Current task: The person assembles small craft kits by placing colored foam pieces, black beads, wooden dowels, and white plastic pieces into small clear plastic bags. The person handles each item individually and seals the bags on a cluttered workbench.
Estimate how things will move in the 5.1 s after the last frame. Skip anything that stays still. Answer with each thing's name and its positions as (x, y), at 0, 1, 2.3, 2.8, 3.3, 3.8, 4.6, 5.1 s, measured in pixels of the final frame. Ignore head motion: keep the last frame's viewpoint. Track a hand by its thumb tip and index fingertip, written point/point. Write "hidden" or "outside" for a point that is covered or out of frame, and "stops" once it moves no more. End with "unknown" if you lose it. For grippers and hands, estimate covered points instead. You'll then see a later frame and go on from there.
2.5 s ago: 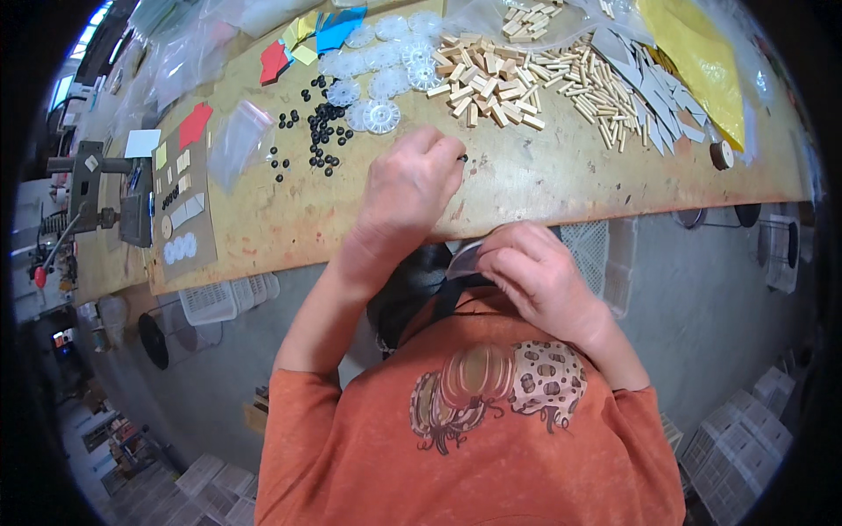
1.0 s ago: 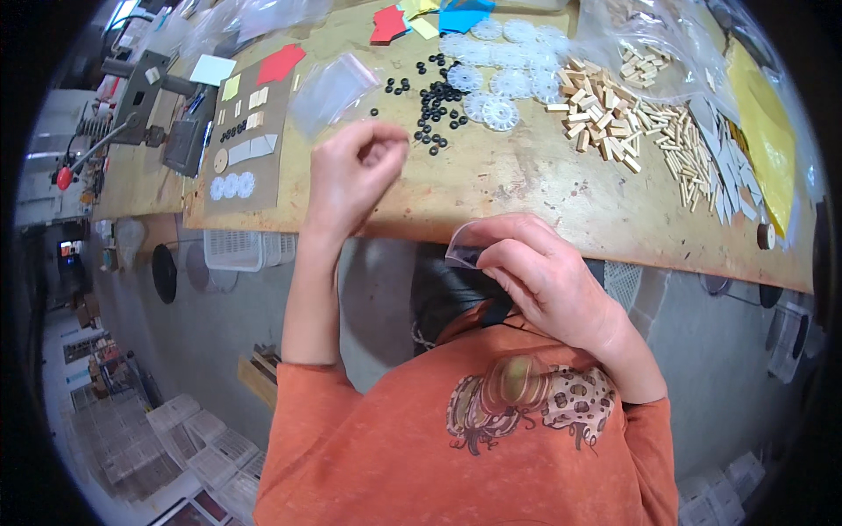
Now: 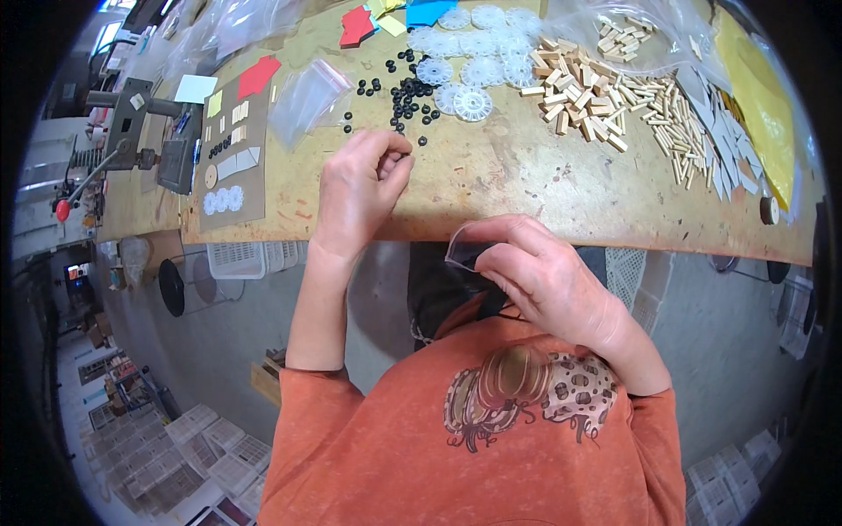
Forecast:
small clear plastic bag: (466, 250) (467, 250) (488, 251) (507, 248) (520, 242) (512, 246) (517, 253) (550, 259)
bunch of white plastic gears: (468, 103) (468, 103) (468, 103) (474, 104) (468, 117) (506, 211) hidden hidden
white plastic gear: hidden hidden hidden hidden hidden (470, 116) (461, 115) (574, 248)
left hand: (406, 157)/(403, 148) (430, 204)/(429, 192) (410, 75)/(395, 75) (465, 95)/(450, 88) (465, 125)/(444, 111) (508, 218)/(485, 198) (446, 118)/(442, 93) (547, 250)/(554, 232)
right hand: (486, 275)/(487, 266) (495, 285)/(485, 265) (509, 279)/(510, 271) (526, 277)/(528, 268) (539, 271)/(540, 263) (534, 269)/(527, 253) (535, 287)/(530, 274) (556, 279)/(556, 264)

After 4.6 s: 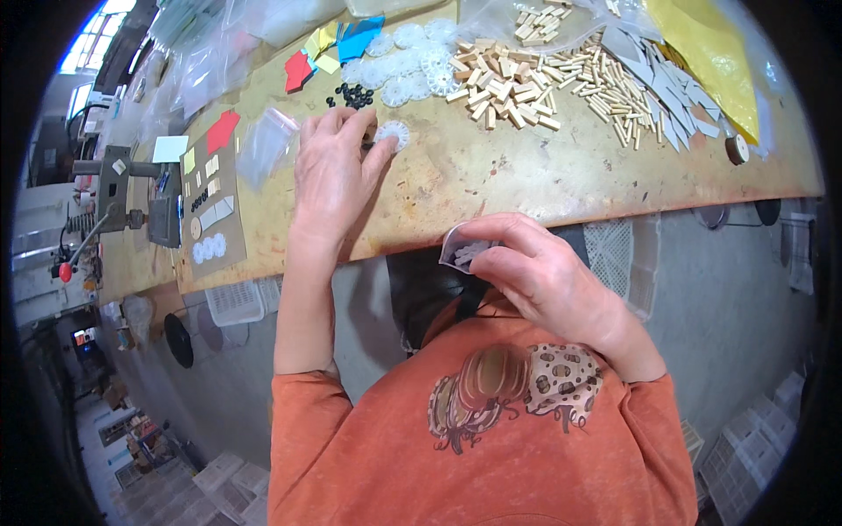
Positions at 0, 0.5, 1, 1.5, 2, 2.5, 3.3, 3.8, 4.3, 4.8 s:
small clear plastic bag: (464, 250) (499, 250) (519, 241) (532, 237) (540, 233) (535, 235) (577, 228) (603, 219) (605, 216) (597, 217)
white plastic gear: (392, 135) (508, 233) hidden hidden hidden hidden hidden hidden hidden hidden
bunch of small wooden blocks: hidden hidden (499, 92) (510, 94) (524, 225) (528, 228) hidden hidden hidden hidden
small wooden block: hidden hidden hidden hidden (527, 138) (527, 138) (578, 136) hidden hidden hidden
short wooden dowel: hidden hidden hidden hidden hidden hidden hidden (574, 109) (599, 141) hidden
left hand: (384, 141)/(376, 118) (494, 242)/(494, 223) (514, 97)/(499, 74) (513, 98)/(506, 81) (517, 236)/(531, 204) (520, 230)/(531, 209) (560, 129)/(562, 118) (571, 114)/(564, 104) (595, 155)/(597, 141) (559, 130)/(564, 122)
right hand: (488, 278)/(479, 267) (509, 267)/(504, 253) (532, 268)/(531, 258) (549, 260)/(549, 249) (547, 257)/(544, 242) (537, 260)/(537, 249) (590, 249)/(596, 240) (613, 244)/(618, 234) (614, 241)/(620, 233) (605, 245)/(612, 237)

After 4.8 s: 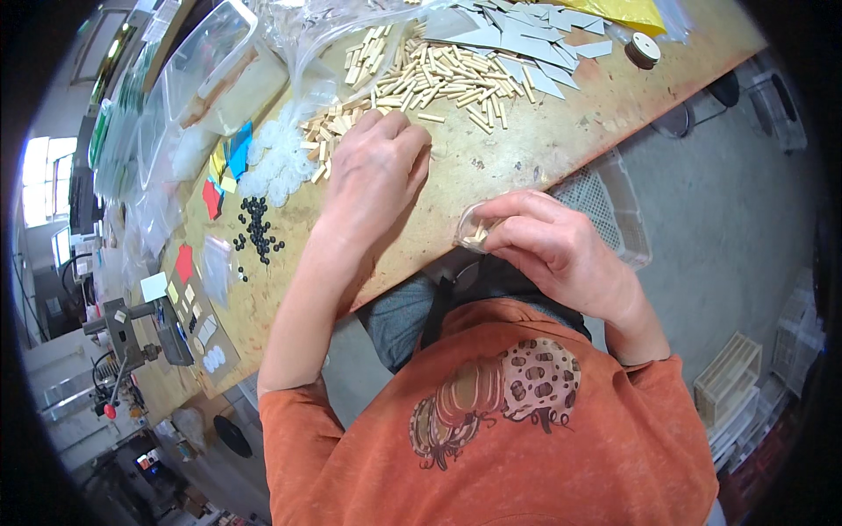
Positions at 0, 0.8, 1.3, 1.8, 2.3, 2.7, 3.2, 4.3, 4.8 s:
small clear plastic bag: (475, 230) (486, 227) (489, 225) (493, 225) (481, 228) (472, 230) (484, 226) (484, 226) (492, 224)
short wooden dowel: (430, 118) (467, 149) hidden hidden hidden hidden hidden hidden hidden
short wooden dowel: hidden (482, 123) (480, 123) (467, 155) (496, 217) hidden hidden hidden hidden
short wooden dowel: hidden hidden hidden hidden hidden hidden hidden (404, 117) (473, 148)
left hand: (421, 154)/(421, 144) (448, 163)/(443, 156) (476, 126)/(476, 110) (458, 158)/(442, 155) (479, 230)/(472, 223) (400, 107)/(397, 100) (407, 105)/(397, 107) (396, 122)/(392, 116) (466, 162)/(459, 161)
right hand: (498, 253)/(498, 243) (508, 246)/(510, 236) (508, 249)/(508, 239) (513, 243)/(514, 234) (494, 251)/(490, 240) (495, 252)/(495, 242) (509, 246)/(505, 237) (507, 246)/(509, 238) (515, 243)/(516, 233)

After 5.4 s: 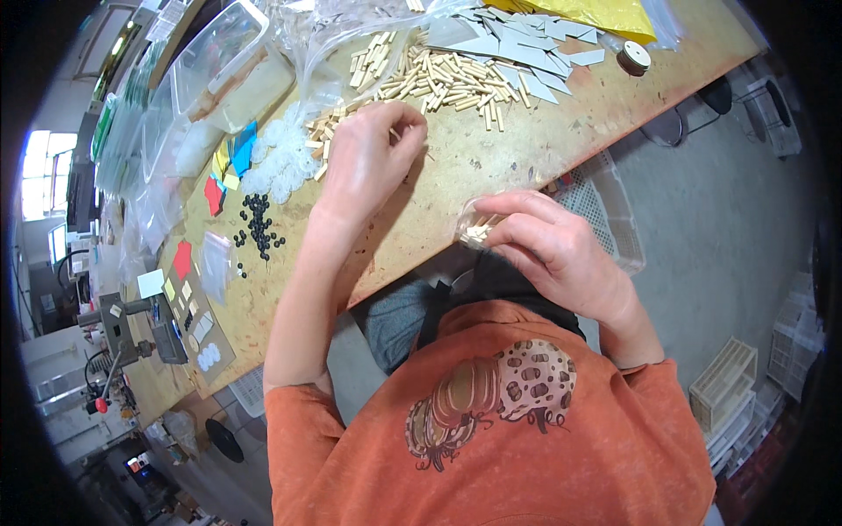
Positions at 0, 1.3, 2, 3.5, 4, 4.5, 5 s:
small clear plastic bag: (475, 227) (485, 225) (488, 217) (399, 181) (410, 184) stops
short wooden dowel: (396, 133) (486, 193) hidden hidden hidden hidden hidden
short wooden dowel: (458, 141) (458, 141) (485, 176) hidden hidden hidden hidden
left hand: (422, 130)/(416, 123) (475, 204)/(473, 197) (466, 182)/(464, 170) (386, 210)/(370, 210) (397, 212)/(381, 210) (398, 212)/(384, 213) (395, 206)/(382, 211)
right hand: (497, 248)/(497, 237) (506, 241)/(504, 228) (512, 239)/(512, 228) (531, 64)/(533, 43) (507, 61)/(511, 51) (544, 12)/outside (537, 31)/(546, 14)

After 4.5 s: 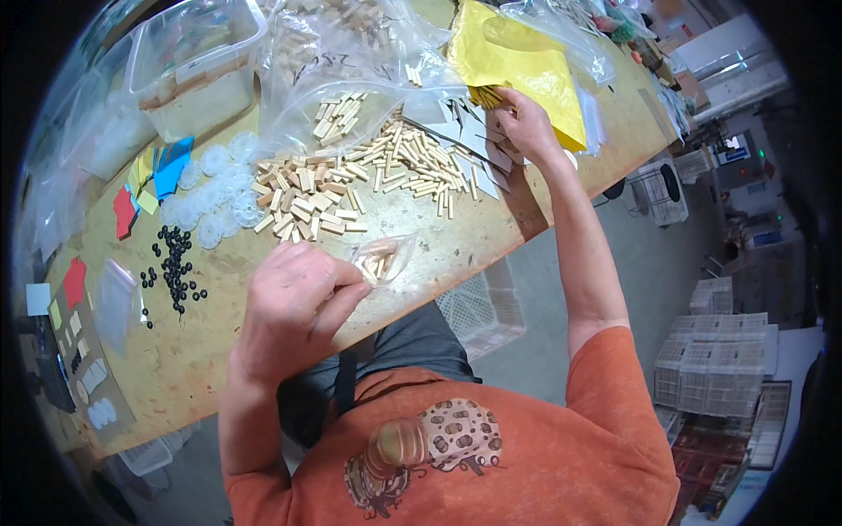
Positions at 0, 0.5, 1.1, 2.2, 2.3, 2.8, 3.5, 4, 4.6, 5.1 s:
small clear plastic bag: (382, 259) (374, 255) (367, 255) hidden hidden hidden hidden (327, 227) stops
flat gray geometric pieces: hidden (497, 119) (510, 119) (366, 246) (369, 246) (368, 247) (348, 245) stops
left hand: (360, 286)/(349, 286) (358, 280)/(347, 283) (358, 280)/(344, 279) (347, 254)/(333, 241) (341, 250)/(329, 230) (341, 247)/(333, 230) (335, 244)/(325, 223) (328, 240)/(321, 217) (336, 248)/(329, 221) (335, 244)/(329, 222)
right hand: (499, 108)/(498, 90) (486, 123)/(496, 108) (507, 122)/(508, 112) (388, 257)/(389, 241) (398, 256)/(402, 240) (387, 260)/(393, 255) (383, 252)/(372, 239) (411, 242)/(393, 217) (404, 229)/(385, 205) (388, 232)/(369, 214)

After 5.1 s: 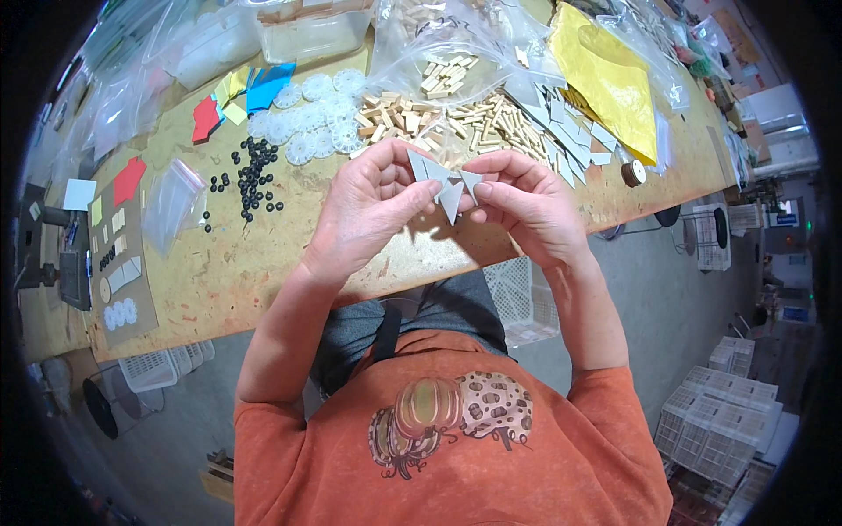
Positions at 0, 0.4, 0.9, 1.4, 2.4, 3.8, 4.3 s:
small clear plastic bag: (443, 155) (443, 155) (443, 155) (449, 165) (458, 186) (456, 185) (466, 174)
flat gray geometric pieces: (445, 183) (439, 183) (446, 185) (447, 183) (468, 179) hidden hidden
left hand: (432, 183)/(428, 163) (431, 179)/(425, 164) (435, 182)/(426, 170) (434, 175)/(432, 179) (442, 196)/(447, 183) (436, 194)/(443, 182) (421, 189)/(428, 182)
right hand: (484, 184)/(468, 165) (469, 188)/(458, 171) (468, 188)/(465, 167) (458, 196)/(455, 185) (482, 178)/(478, 165) (492, 182)/(470, 160) (519, 189)/(518, 175)

